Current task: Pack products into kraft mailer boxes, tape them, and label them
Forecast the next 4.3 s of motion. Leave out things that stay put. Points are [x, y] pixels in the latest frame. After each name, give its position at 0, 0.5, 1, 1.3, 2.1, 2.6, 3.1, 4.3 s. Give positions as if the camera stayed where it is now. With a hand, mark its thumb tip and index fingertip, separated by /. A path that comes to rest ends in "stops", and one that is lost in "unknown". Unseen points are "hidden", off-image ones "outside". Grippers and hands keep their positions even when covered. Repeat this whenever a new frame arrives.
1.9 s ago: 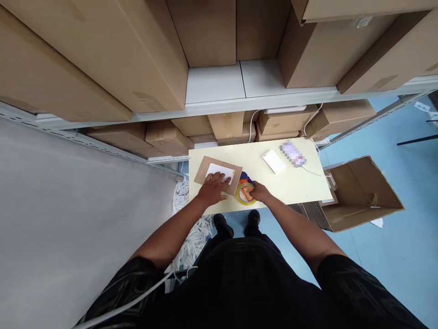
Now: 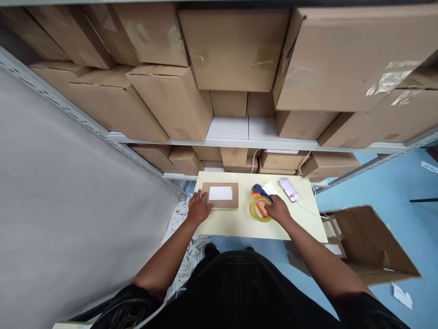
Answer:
kraft mailer box: [220, 195] [220, 195] [220, 197] [224, 198] [228, 199] [228, 203] stops
tape dispenser with yellow roll: [261, 206] [240, 129] stops
left hand: [212, 204]/[207, 194] [203, 212]/[201, 202] [199, 211]/[204, 206] [206, 213]/[209, 209] [216, 196]/[213, 201] [238, 187]/[236, 187] [276, 202]/[274, 197] [273, 194]/[271, 195]
right hand: [267, 206]/[267, 200] [241, 128]/[246, 129] unknown

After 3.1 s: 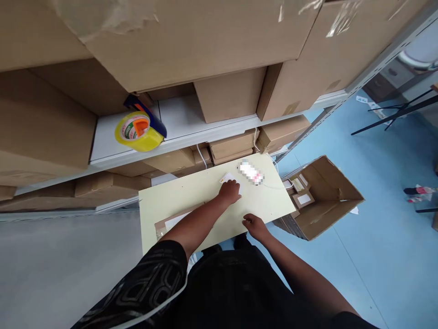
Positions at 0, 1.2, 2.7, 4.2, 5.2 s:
white shipping label: [229, 182] [232, 182] [206, 178] [153, 234] [157, 239]
left hand: [240, 196]/[238, 190] [235, 188]/[233, 189] [197, 176]/[197, 178] [115, 294]/[121, 292] [126, 286]/[126, 291]
right hand: [244, 221]/[242, 219] [246, 214]/[244, 213] [230, 187]/[231, 175] [129, 274]/[139, 262] [147, 266]/[159, 255]

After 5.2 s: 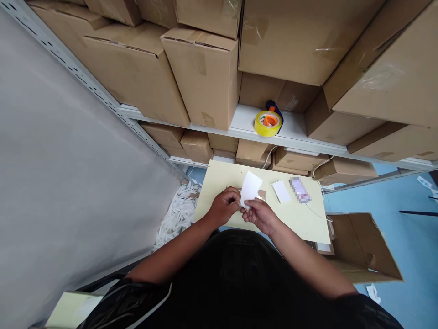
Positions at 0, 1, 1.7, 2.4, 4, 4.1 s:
kraft mailer box: [250, 201] [250, 201] [250, 201] [250, 201] [395, 234] [411, 246]
white shipping label: [250, 189] [235, 190] [243, 199] [244, 198] [411, 237] [428, 250]
left hand: [239, 203]/[238, 206] [162, 228]/[161, 230] [233, 198]/[233, 206] [236, 200]/[231, 204] [400, 224]/[385, 211] [419, 234]/[403, 221]
right hand: [245, 201]/[246, 200] [247, 192]/[246, 194] [258, 210]/[257, 205] [254, 205]/[252, 207] outside/[424, 261] outside

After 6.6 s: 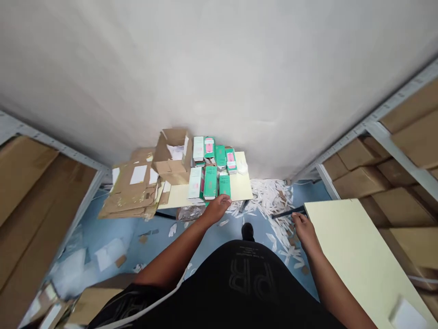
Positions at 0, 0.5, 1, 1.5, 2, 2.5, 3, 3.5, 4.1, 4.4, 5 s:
green product box: [211, 181] [212, 180] [210, 176] [224, 167] [322, 206] [354, 240] [367, 225] [368, 224] [368, 230] [364, 229] [360, 217]
pale green bottle: hidden hidden hidden hidden hidden hidden hidden [364, 226] [366, 230] [373, 230] [411, 212]
left hand: [232, 200]/[231, 199] [212, 189]/[206, 187] [211, 189]/[209, 182] [219, 186]/[225, 174] [291, 204]/[288, 202] [341, 253]/[355, 239] [362, 226]/[353, 217] [361, 219]/[357, 218] [363, 230]/[366, 226] [371, 232]/[372, 225] [437, 196]/outside

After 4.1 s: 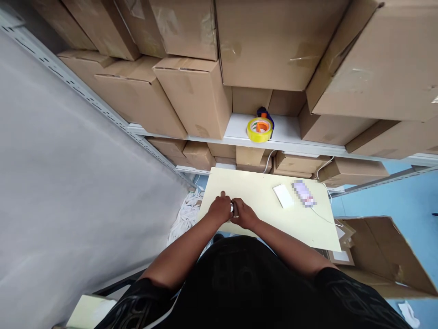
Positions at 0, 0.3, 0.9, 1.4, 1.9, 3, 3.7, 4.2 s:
green product box: [231, 210] [231, 209] [218, 215] stops
pale green bottle: [232, 208] [231, 207] [213, 201] [212, 197] [217, 194] [209, 193] [212, 216] [223, 206]
left hand: [230, 213]/[230, 204] [232, 213]/[228, 203] [197, 189]/[203, 173] [210, 194]/[211, 179] [219, 194]/[217, 183] [214, 203]/[211, 188] [212, 221]/[221, 201] [214, 208]/[212, 205]
right hand: [232, 220]/[230, 200] [233, 218]/[229, 201] [233, 199]/[226, 197] [219, 214]/[224, 202] [228, 207]/[226, 195] [212, 216]/[221, 200] [219, 200]/[220, 181] [224, 205]/[233, 188]

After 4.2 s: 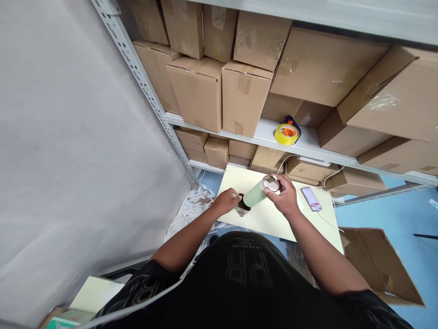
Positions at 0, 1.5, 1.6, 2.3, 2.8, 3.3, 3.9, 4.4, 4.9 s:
green product box: [242, 206] [264, 205] [264, 204] [239, 207] [239, 208] [241, 207] [240, 200] [235, 173] [235, 173]
pale green bottle: [260, 191] [326, 210] [316, 206] [256, 204] [242, 206] hidden hidden hidden hidden
left hand: [240, 197]/[237, 194] [281, 213]/[282, 204] [276, 210]/[278, 200] [241, 213]/[244, 198] [233, 213]/[237, 198] [236, 206]/[240, 204] [235, 198]/[236, 195] [233, 168]/[234, 171] [227, 176]/[228, 177]
right hand: [263, 189]/[269, 176] [332, 211]/[340, 206] [322, 207]/[329, 200] [260, 209]/[264, 195] [243, 215]/[244, 199] [247, 215]/[244, 207] [243, 200]/[242, 200] [238, 170]/[237, 174] [246, 183]/[245, 188]

